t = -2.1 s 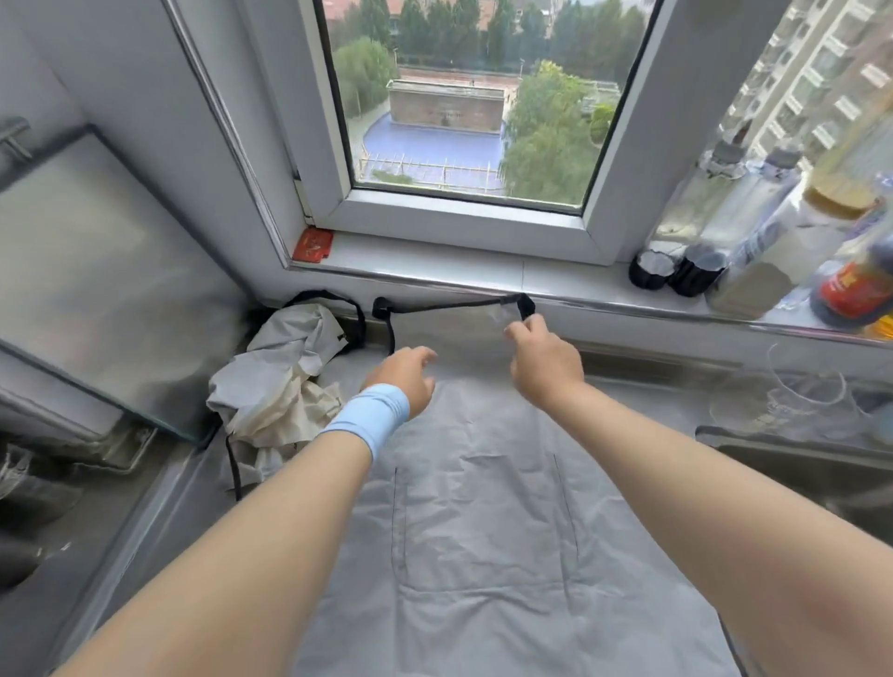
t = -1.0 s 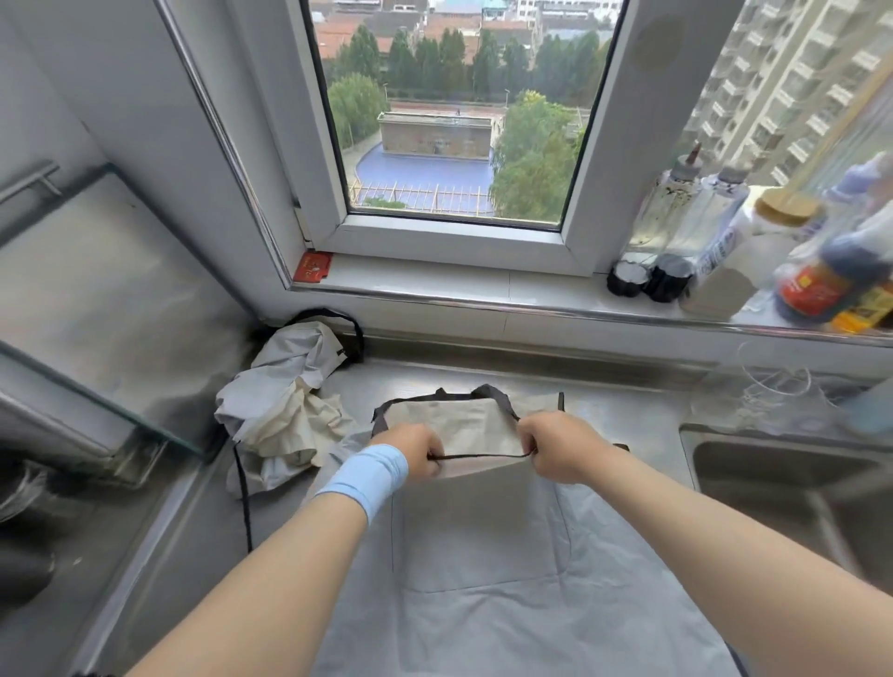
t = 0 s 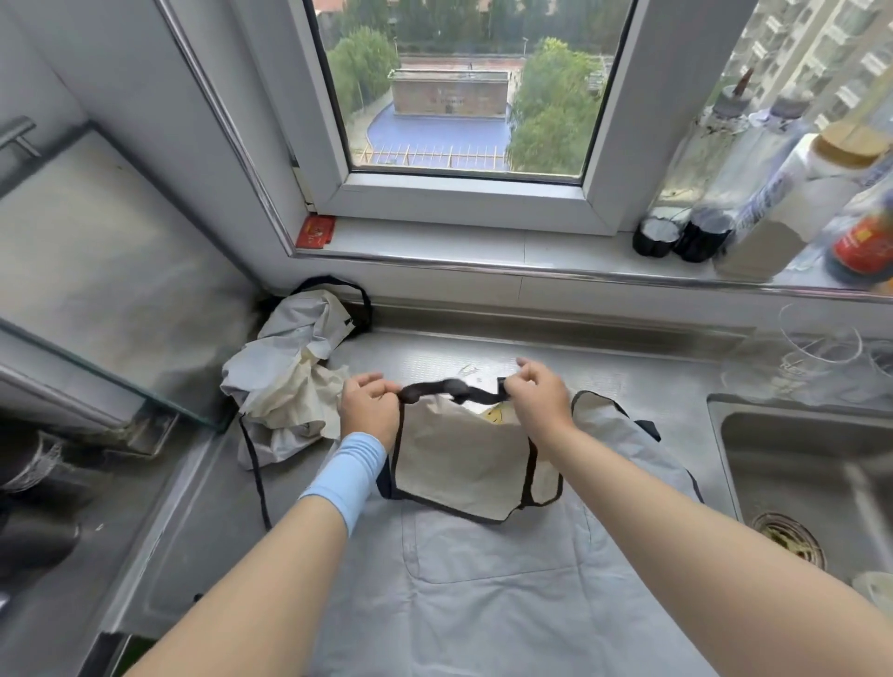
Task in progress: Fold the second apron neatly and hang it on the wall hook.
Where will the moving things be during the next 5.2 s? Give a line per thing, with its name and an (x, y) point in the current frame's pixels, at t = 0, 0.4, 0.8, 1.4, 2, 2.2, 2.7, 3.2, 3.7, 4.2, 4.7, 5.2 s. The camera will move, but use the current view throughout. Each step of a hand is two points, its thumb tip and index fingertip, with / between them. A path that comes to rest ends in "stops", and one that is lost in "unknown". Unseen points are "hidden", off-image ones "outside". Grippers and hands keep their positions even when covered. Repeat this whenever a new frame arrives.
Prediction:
beige apron with black straps and bear print: (488, 544) (485, 581) (475, 588) (493, 564) (501, 557) (494, 554) (522, 547) (544, 534) (510, 536) (510, 515) (482, 525) (464, 534)
left hand: (382, 403)/(407, 392) (416, 548)/(429, 574) (414, 453)/(440, 440) (495, 433)/(496, 441) (457, 396)/(447, 361) (487, 415)/(507, 401) (528, 414)/(534, 409) (524, 375)/(527, 369) (439, 425)/(447, 390) (418, 399)/(434, 374) (364, 444)/(370, 452) (362, 453)/(340, 451)
right hand: (512, 385)/(507, 394) (485, 470)/(489, 481) (488, 568)/(490, 575) (490, 403)/(501, 422) (560, 414)/(526, 393) (557, 433)/(521, 410) (607, 368)/(607, 377) (586, 441)/(582, 448) (558, 383)/(547, 363) (531, 374)/(508, 359) (417, 421)/(417, 423) (384, 422)/(392, 429)

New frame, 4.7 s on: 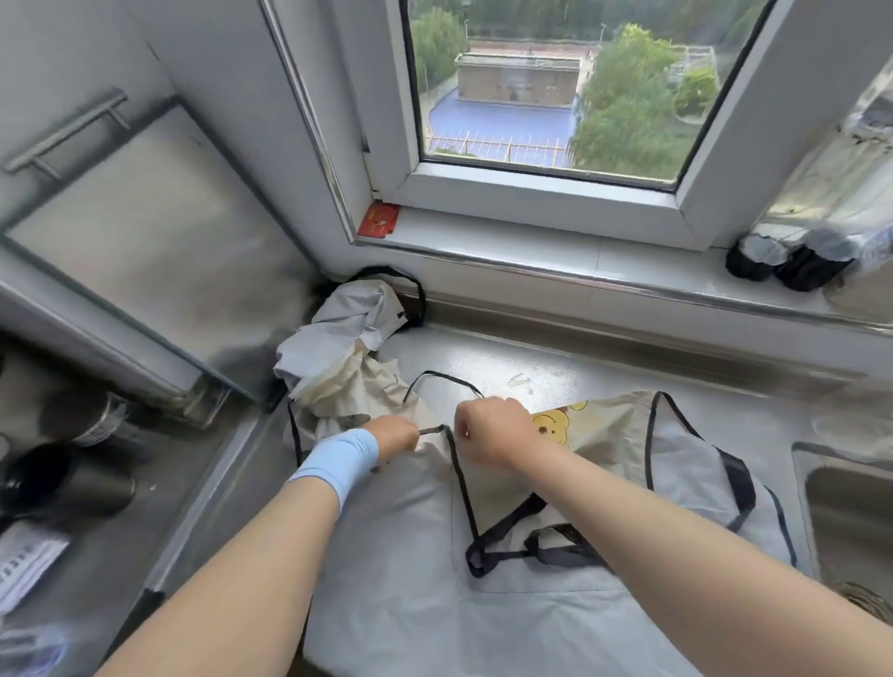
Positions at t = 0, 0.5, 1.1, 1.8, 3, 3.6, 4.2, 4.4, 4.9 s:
beige apron with black straps and bear print: (523, 551) (506, 563) (514, 561) (527, 542) (525, 585) (537, 567) (556, 541) (552, 536) (582, 524)
left hand: (407, 447)/(412, 455) (407, 460)/(384, 454) (409, 459)/(420, 460) (406, 418)/(427, 411) (452, 516)/(464, 479) (526, 423)/(544, 404) (508, 407)/(528, 406) (527, 394)/(553, 371) (442, 422)/(457, 388)
right hand: (464, 430)/(463, 432) (432, 429)/(440, 438) (531, 439)/(504, 429) (587, 398)/(571, 408) (512, 526)/(507, 528) (660, 419)/(632, 413) (670, 408)/(653, 378) (570, 445)/(555, 418) (551, 431)/(527, 385)

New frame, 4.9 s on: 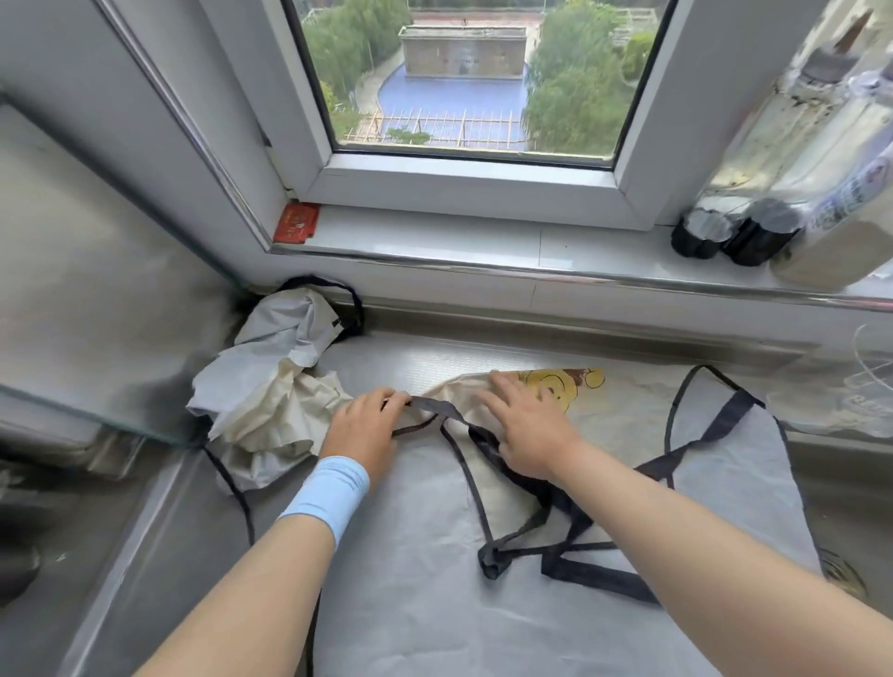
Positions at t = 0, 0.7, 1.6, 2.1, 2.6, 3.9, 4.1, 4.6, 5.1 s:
beige apron with black straps and bear print: (544, 537) (538, 518) (537, 511) (526, 490) (539, 530) outside (590, 650) (599, 637) (587, 599)
left hand: (389, 443)/(402, 403) (400, 414)/(431, 392) (414, 400)/(415, 391) (423, 392)/(426, 385) (330, 504)/(320, 476) outside/(544, 606) (524, 667)/(533, 594) (466, 571)/(485, 561) (450, 520)/(436, 481)
right hand: (506, 439)/(478, 391) (470, 436)/(441, 391) (460, 380)/(457, 367) (448, 399)/(447, 387) (451, 493)/(436, 449) (531, 575)/(540, 598) (595, 566)/(581, 569) (557, 562)/(554, 543) (500, 461)/(484, 453)

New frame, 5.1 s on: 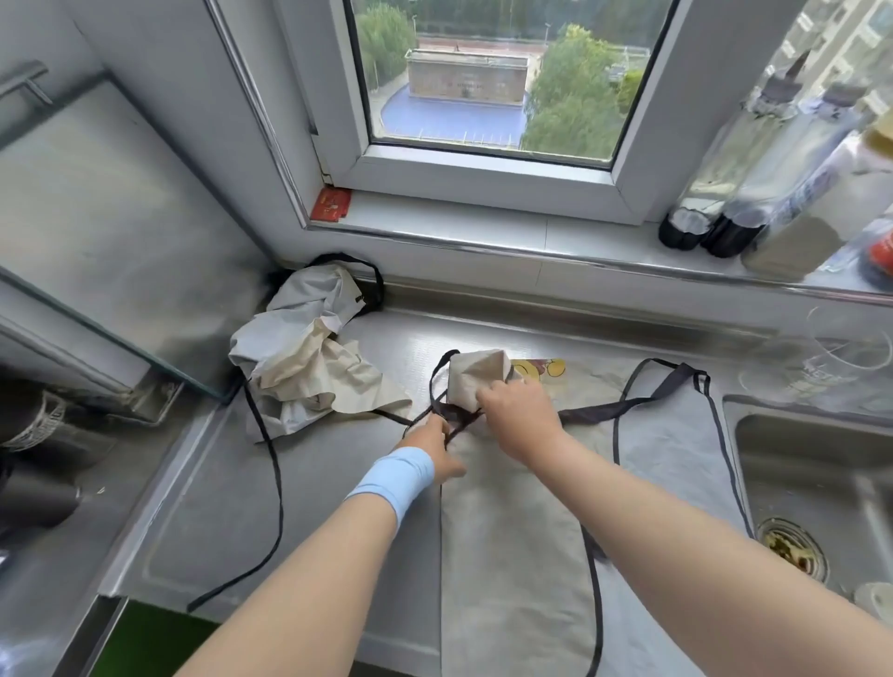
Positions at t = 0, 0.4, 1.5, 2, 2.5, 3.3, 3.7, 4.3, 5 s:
beige apron with black straps and bear print: (579, 530) (574, 502) (569, 470) (563, 465) (559, 466) (573, 488) (568, 502) (569, 519) (570, 514)
left hand: (460, 464)/(447, 433) (442, 387)/(450, 402) (461, 360)/(482, 343) (462, 361)/(488, 361) (468, 382)/(453, 379) (524, 387)/(529, 375) (487, 383)/(511, 363) (489, 393)/(492, 403) (513, 270)/(499, 277)
right hand: (506, 415)/(492, 408) (554, 379)/(533, 374) (513, 356)/(504, 320) (504, 350)/(507, 309) (580, 342)/(577, 343) (539, 399)/(532, 401) (567, 380)/(555, 389) (551, 394)/(545, 398) (577, 468)/(572, 451)

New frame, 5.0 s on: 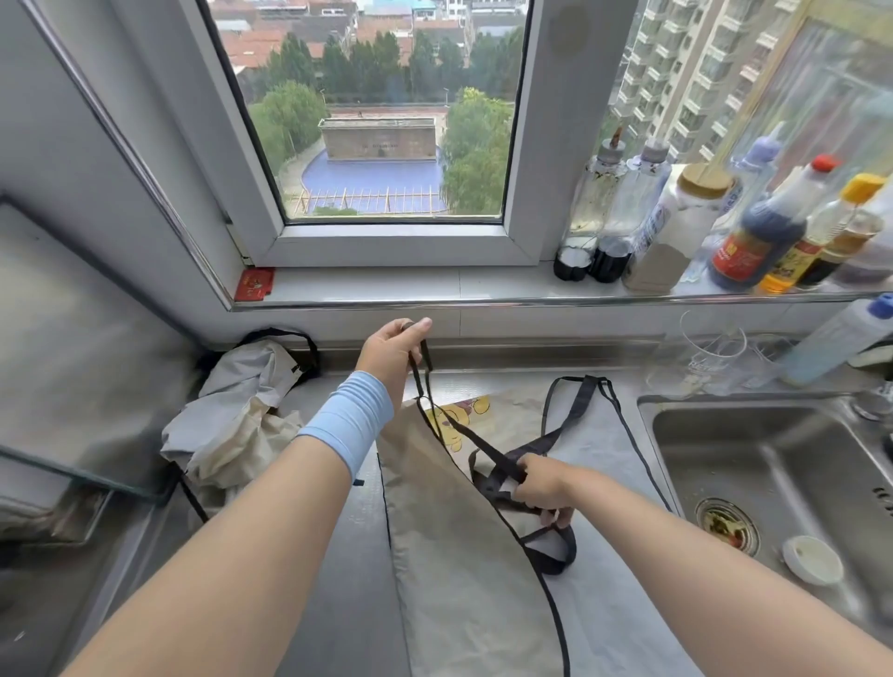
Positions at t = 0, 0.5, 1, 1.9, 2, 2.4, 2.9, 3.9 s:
beige apron with black straps and bear print: (519, 537) (514, 525) (508, 506) (506, 492) (507, 494) (510, 507) (520, 519) (497, 553)
left hand: (428, 325)/(416, 333) (470, 349)/(458, 341) (391, 399)/(422, 388) (379, 417)/(388, 406) (395, 428)/(402, 415) (418, 452)/(396, 411) (427, 527)/(407, 456) (385, 604)/(382, 539)
right hand: (522, 492)/(517, 477) (453, 356)/(448, 335) (500, 332)/(489, 305) (475, 373)/(471, 348) (466, 383)/(463, 357) (437, 462)/(438, 432) (445, 489)/(446, 446) (424, 582)/(422, 522)

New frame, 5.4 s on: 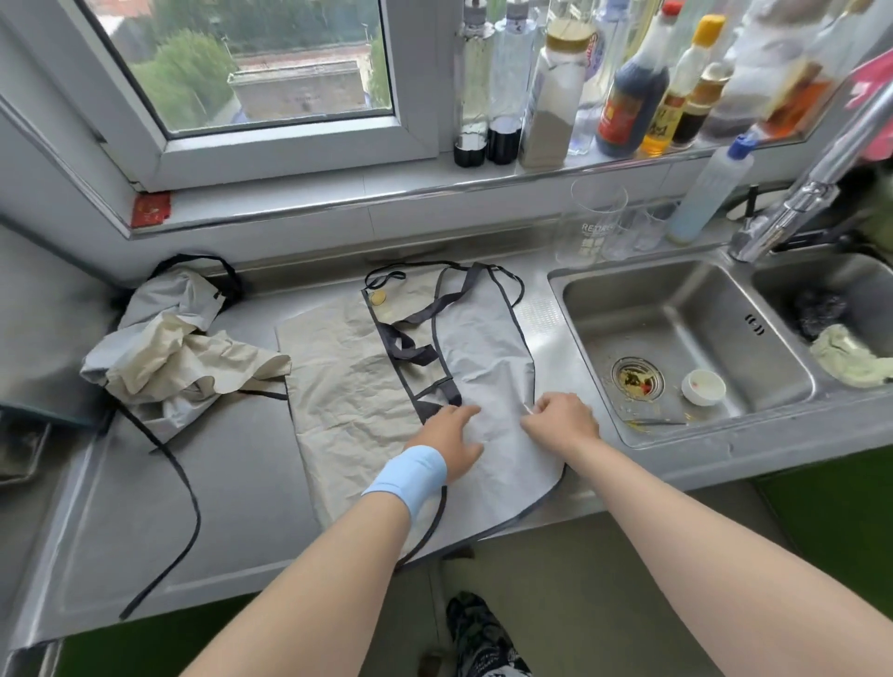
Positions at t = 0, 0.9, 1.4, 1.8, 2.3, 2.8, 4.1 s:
beige apron with black straps and bear print: (419, 412) (364, 443) (404, 435) (400, 419) (385, 399) (393, 387) (386, 389)
left hand: (480, 441)/(476, 405) (312, 457)/(303, 454) (336, 430)/(330, 415) (361, 353)/(363, 370) (258, 349)/(258, 358) (348, 297)/(340, 293) (354, 346)/(331, 317)
right hand: (530, 419)/(534, 422) (377, 448)/(359, 424) (401, 391)/(392, 379) (412, 353)/(408, 358) (335, 321)/(330, 331) (396, 284)/(415, 283) (372, 329)/(356, 292)

